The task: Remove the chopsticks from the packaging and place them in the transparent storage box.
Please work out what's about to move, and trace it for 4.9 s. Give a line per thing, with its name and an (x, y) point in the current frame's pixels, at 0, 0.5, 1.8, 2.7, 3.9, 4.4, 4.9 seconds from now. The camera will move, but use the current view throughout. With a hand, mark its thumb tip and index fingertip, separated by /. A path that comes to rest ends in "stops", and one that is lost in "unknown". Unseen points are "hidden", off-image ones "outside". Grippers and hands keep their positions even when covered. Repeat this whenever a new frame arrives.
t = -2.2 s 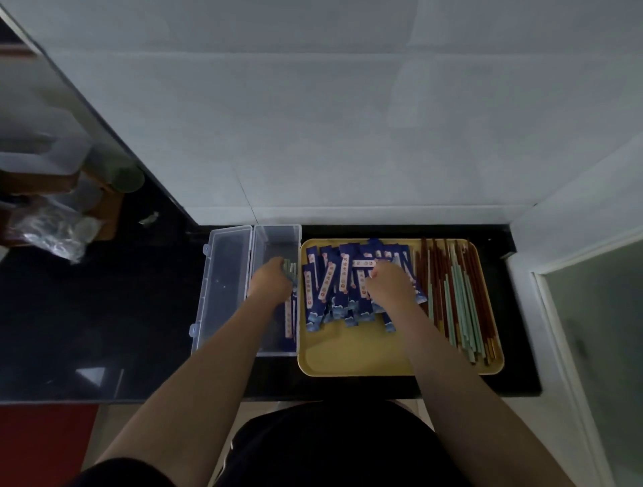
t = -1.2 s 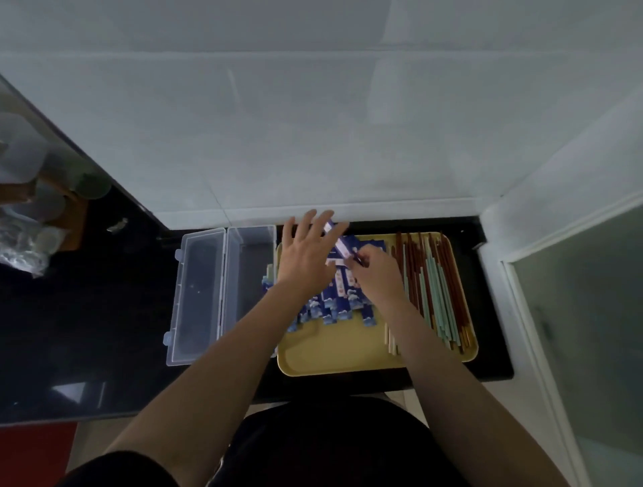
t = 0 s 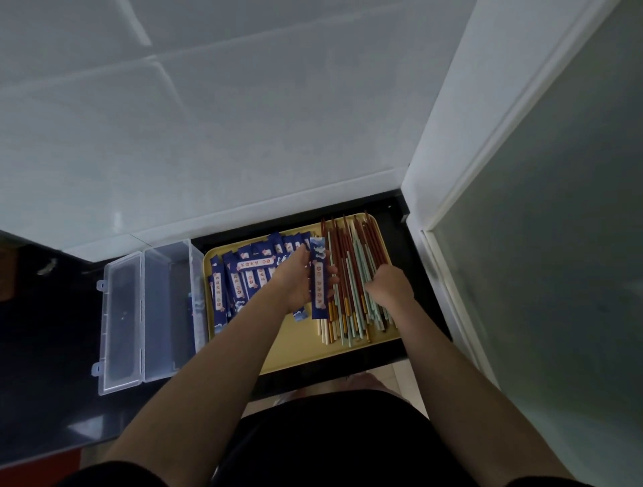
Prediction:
blue paper chopstick sleeve: (320, 281) (303, 295) (323, 300) (317, 308) (314, 292) (211, 251) (170, 345)
pale green chopstick: hidden (367, 215) (324, 262) hidden (318, 234) (222, 233) hidden
pale green chopstick: hidden hidden hidden (356, 211) (325, 233) (225, 232) hidden
left hand: (307, 244)/(331, 260) (304, 262)/(316, 280) (324, 272)/(327, 266) (315, 242)/(317, 277) (308, 221)/(334, 243) (220, 237)/(225, 236) (175, 307)/(174, 273)
right hand: (372, 284)/(376, 286) (367, 204)/(367, 205) (367, 288)/(371, 288) (368, 197)/(371, 204) (322, 231)/(331, 192) (264, 236)/(257, 225) (264, 266)/(265, 250)

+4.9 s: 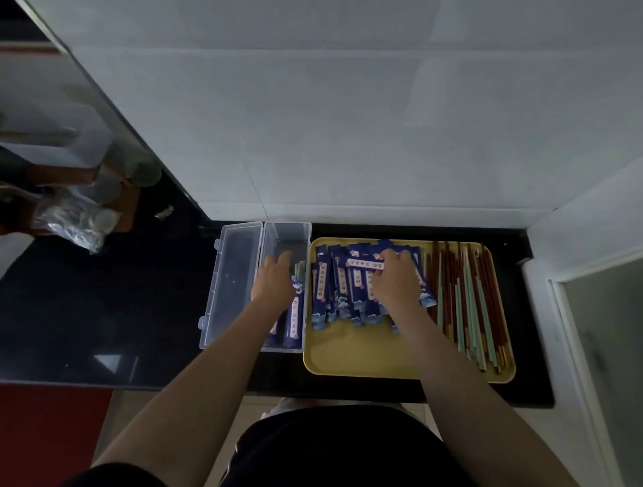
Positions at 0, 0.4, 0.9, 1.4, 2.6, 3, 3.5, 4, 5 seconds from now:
blue paper chopstick sleeve: (368, 265) (368, 263) (381, 247) (427, 258) (433, 313) (433, 312) (436, 311) (431, 311) (438, 321)
pale green chopstick: hidden hidden hidden hidden hidden hidden (483, 291) (533, 243) (449, 278)
left hand: (284, 285)/(288, 252) (291, 294)/(297, 276) (296, 278)/(295, 258) (416, 263)/(433, 234) (439, 276)/(447, 293) (433, 272)/(447, 293) (430, 264)/(450, 297) (436, 261)/(438, 291) (445, 291)/(448, 299)
right hand: (379, 270)/(381, 255) (379, 280)/(383, 256) (392, 260)/(393, 257) (411, 255)/(414, 259) (471, 317)/(475, 315) (470, 316)/(476, 312) (477, 303)/(479, 293) (549, 226)/(543, 238) (456, 325)/(462, 320)

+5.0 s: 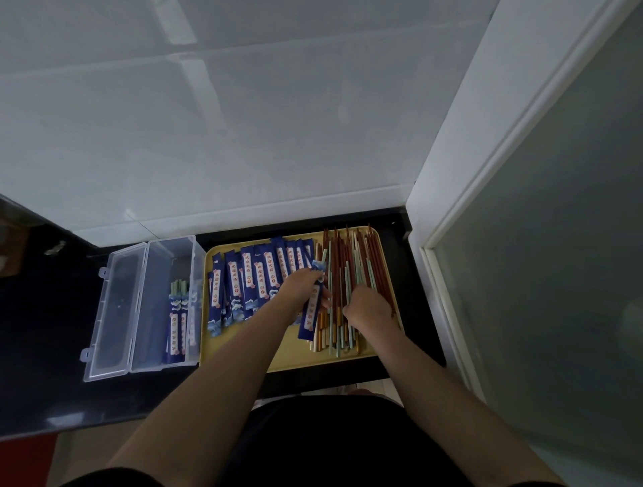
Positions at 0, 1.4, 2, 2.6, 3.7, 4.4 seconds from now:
blue paper chopstick sleeve: (312, 303) (308, 298) (300, 288) (202, 242) (182, 325) (182, 325)
blue paper chopstick sleeve: hidden hidden hidden hidden (260, 254) (305, 303)
pale green chopstick: (323, 261) hidden (316, 248) (207, 229) hidden hidden
pale green chopstick: hidden (361, 216) (320, 248) (210, 229) hidden hidden
left hand: (319, 274)/(325, 281) (334, 275)/(330, 278) (321, 266)/(316, 271) (202, 243)/(210, 247) (246, 266)/(249, 232) (314, 276)/(313, 283)
right hand: (346, 305)/(353, 300) (369, 205)/(356, 215) (335, 222)/(336, 212) (282, 246)/(280, 248) (274, 261)/(277, 260) (377, 307)/(386, 297)

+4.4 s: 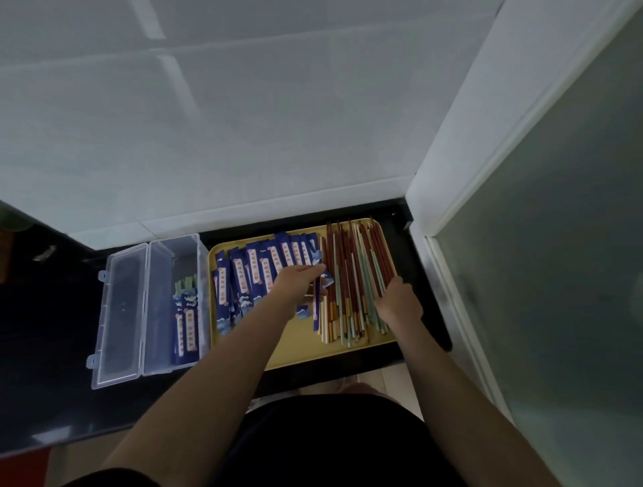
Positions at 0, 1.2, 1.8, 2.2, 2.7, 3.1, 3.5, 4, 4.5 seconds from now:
blue paper chopstick sleeve: (318, 295) (315, 299) (330, 301) (332, 297) (329, 296) (330, 294) (323, 292) (321, 290) (314, 291)
pale green chopstick: hidden (361, 236) (385, 232) (348, 258) (328, 255) (330, 253) (328, 253) (331, 252) (320, 251)
pale green chopstick: hidden hidden hidden hidden hidden hidden (351, 241) (364, 216) (323, 250)
left hand: (325, 268)/(323, 275) (312, 260)/(328, 279) (343, 272)/(346, 274) (341, 268)/(350, 277) (331, 270)/(339, 270) (333, 270)/(340, 269) (313, 249)/(334, 267) (317, 242)/(335, 265) (310, 241)/(327, 264)
right hand: (385, 296)/(393, 286) (362, 231)/(358, 228) (405, 206)/(393, 219) (354, 259)/(353, 263) (371, 299)/(378, 285) (372, 291)/(379, 270) (355, 246)/(350, 240) (366, 202)/(356, 217) (340, 241)/(336, 206)

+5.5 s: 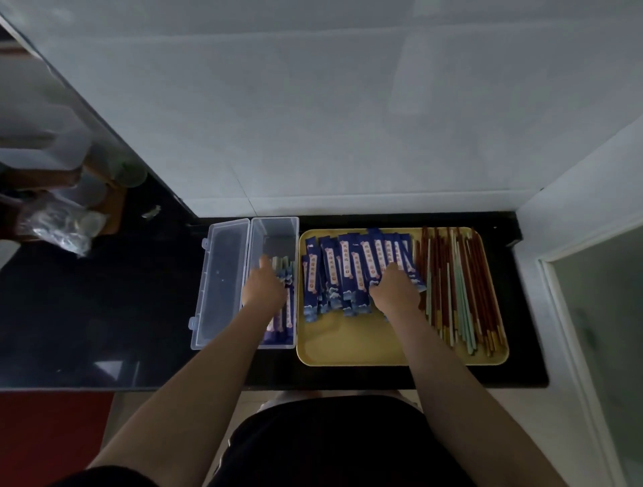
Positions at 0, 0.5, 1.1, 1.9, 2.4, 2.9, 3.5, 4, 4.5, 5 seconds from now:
blue paper chopstick sleeve: hidden (380, 246) (421, 277) (436, 319) (445, 321) (430, 312) (443, 313) (447, 317) (445, 319) (441, 318)
pale green chopstick: hidden hidden hidden hidden hidden (504, 260) (481, 258) (439, 270) stops
left hand: (273, 287)/(268, 258) (300, 254)/(298, 234) (426, 279)/(412, 281) (430, 282)/(433, 290) (441, 297)/(445, 294) (440, 294)/(430, 299) (456, 292)/(445, 296) (449, 288)/(445, 287) stops
right hand: (374, 284)/(390, 269) (388, 267)/(393, 267) (474, 293)/(471, 298) (465, 325)/(470, 323) (471, 324)/(474, 330) (511, 252)/(517, 255) (489, 250)/(484, 248) (478, 331)/(475, 329) (477, 332)/(482, 332) (521, 241)/(521, 239)

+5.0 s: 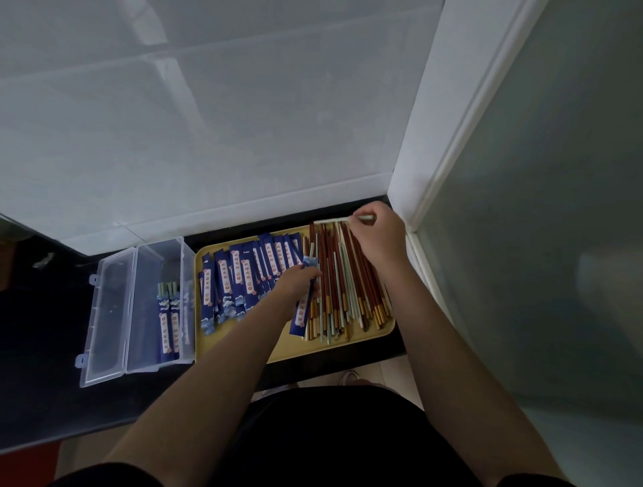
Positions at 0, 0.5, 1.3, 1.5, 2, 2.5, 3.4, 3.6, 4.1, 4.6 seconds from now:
blue paper chopstick sleeve: (303, 299) (296, 288) (261, 291) (219, 260) (168, 330) (170, 326) (176, 318) stops
blue paper chopstick sleeve: hidden hidden hidden hidden hidden (242, 244) (288, 293) (288, 302) (303, 306) (300, 311)
pale green chopstick: (311, 258) (296, 252) (271, 242) (227, 240) (167, 282) hidden hidden hidden hidden hidden
pale green chopstick: (343, 220) (330, 226) (274, 242) (230, 239) (170, 281) hidden hidden hidden hidden hidden
left hand: (318, 274)/(318, 276) (316, 278)/(310, 281) (267, 257)/(272, 259) (224, 257)/(227, 265) (170, 296)/(164, 286) (201, 259)/(200, 239) (296, 273)/(301, 278) (296, 284)/(301, 291) (309, 286)/(312, 293) (310, 291)/(304, 293)
right hand: (354, 216)/(355, 214) (344, 197)/(341, 210) (303, 238)/(296, 223) (284, 270)/(283, 270) (242, 294)/(258, 290) (249, 255)/(254, 262) (317, 293)/(323, 291) (314, 291)/(322, 284) (333, 282)/(339, 279) (354, 283)/(357, 286)

